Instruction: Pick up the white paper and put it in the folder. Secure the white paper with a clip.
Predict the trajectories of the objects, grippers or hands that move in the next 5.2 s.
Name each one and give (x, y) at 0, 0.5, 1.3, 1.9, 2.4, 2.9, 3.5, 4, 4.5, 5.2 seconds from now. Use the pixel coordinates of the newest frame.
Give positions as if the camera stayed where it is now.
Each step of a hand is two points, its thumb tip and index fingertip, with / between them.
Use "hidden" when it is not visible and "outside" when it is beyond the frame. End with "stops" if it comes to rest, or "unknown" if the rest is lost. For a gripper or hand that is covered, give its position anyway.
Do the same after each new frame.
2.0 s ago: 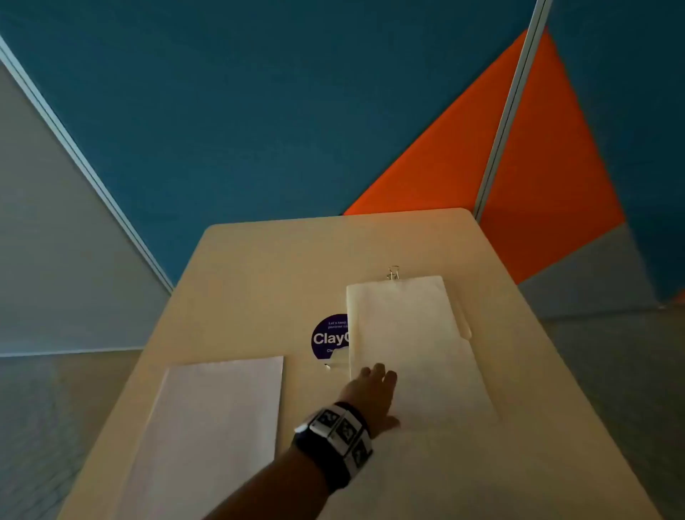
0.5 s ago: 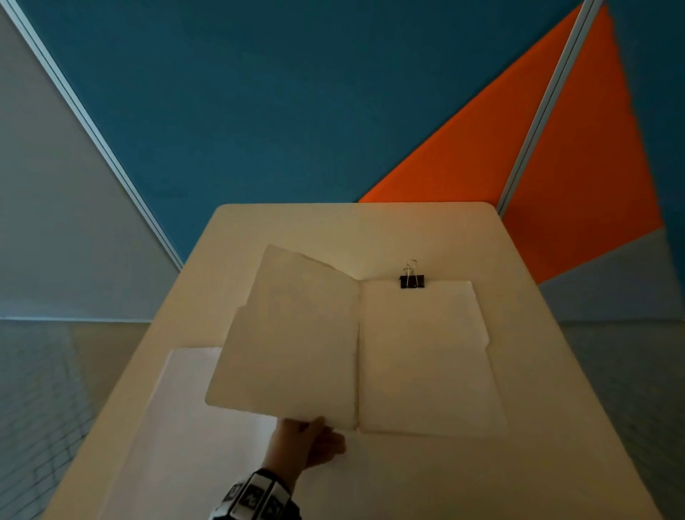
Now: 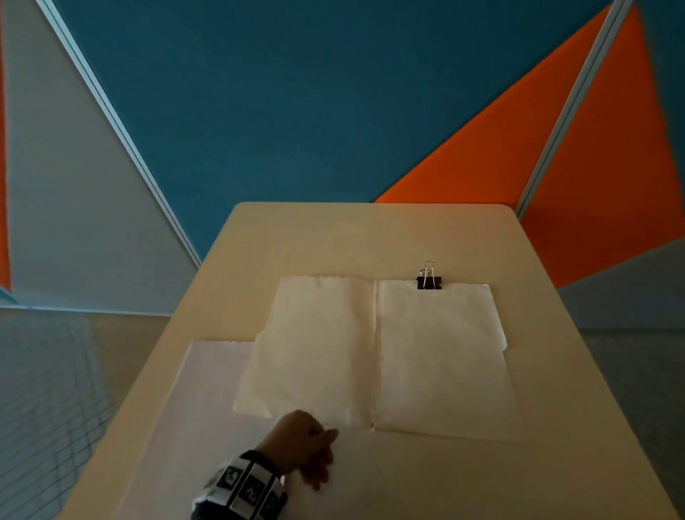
stack of white paper: (203, 429) (203, 429) (194, 445) (210, 380) (234, 273) (426, 276) (465, 301) (455, 340) (452, 343) (449, 343)

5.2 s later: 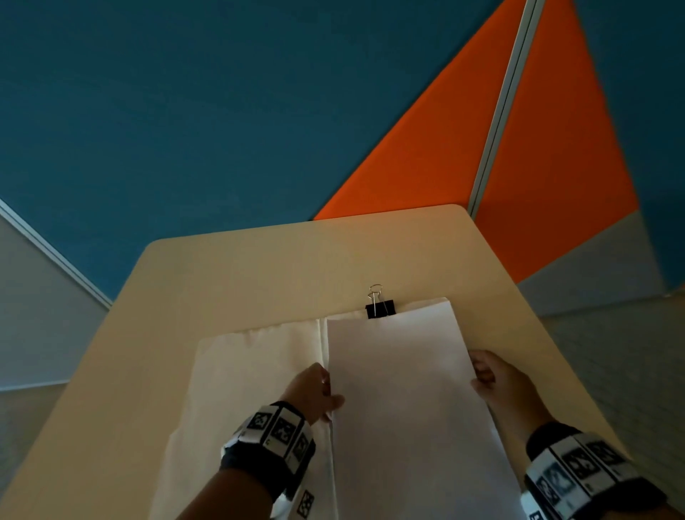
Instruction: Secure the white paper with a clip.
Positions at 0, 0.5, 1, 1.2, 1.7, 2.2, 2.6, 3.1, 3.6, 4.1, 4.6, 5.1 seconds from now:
stack of white paper: (408, 410) (403, 396) (402, 389) (403, 387) (402, 386) (404, 379) (407, 375) (401, 374) stops
left hand: (340, 397)/(330, 385) (360, 294)/(351, 284) (388, 284)/(381, 300) (391, 287)/(377, 298) (387, 281)/(373, 298) stops
right hand: (474, 383)/(466, 360) (459, 374)/(463, 366) (455, 369)/(463, 363) (456, 370)/(464, 364) (456, 372)/(462, 372) (457, 365)/(463, 358) (458, 356)/(460, 352) (451, 355)/(450, 355) (451, 352)/(454, 346) stops

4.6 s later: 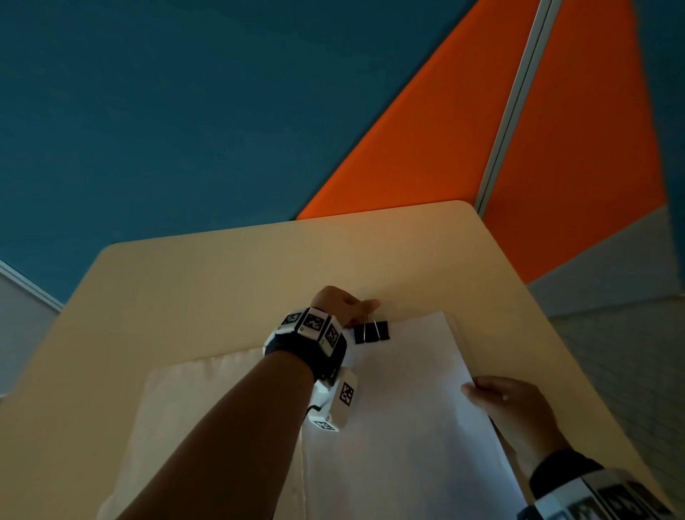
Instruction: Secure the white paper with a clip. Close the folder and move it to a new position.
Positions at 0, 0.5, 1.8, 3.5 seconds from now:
stack of white paper: (396, 418) (397, 419) (400, 420) (410, 466)
left hand: (379, 300)/(367, 316) (379, 300)/(366, 315) (392, 369)/(369, 292) outside
right hand: (459, 390)/(462, 390) (459, 391)/(462, 390) (468, 401)/(470, 398) (468, 429)/(496, 442)

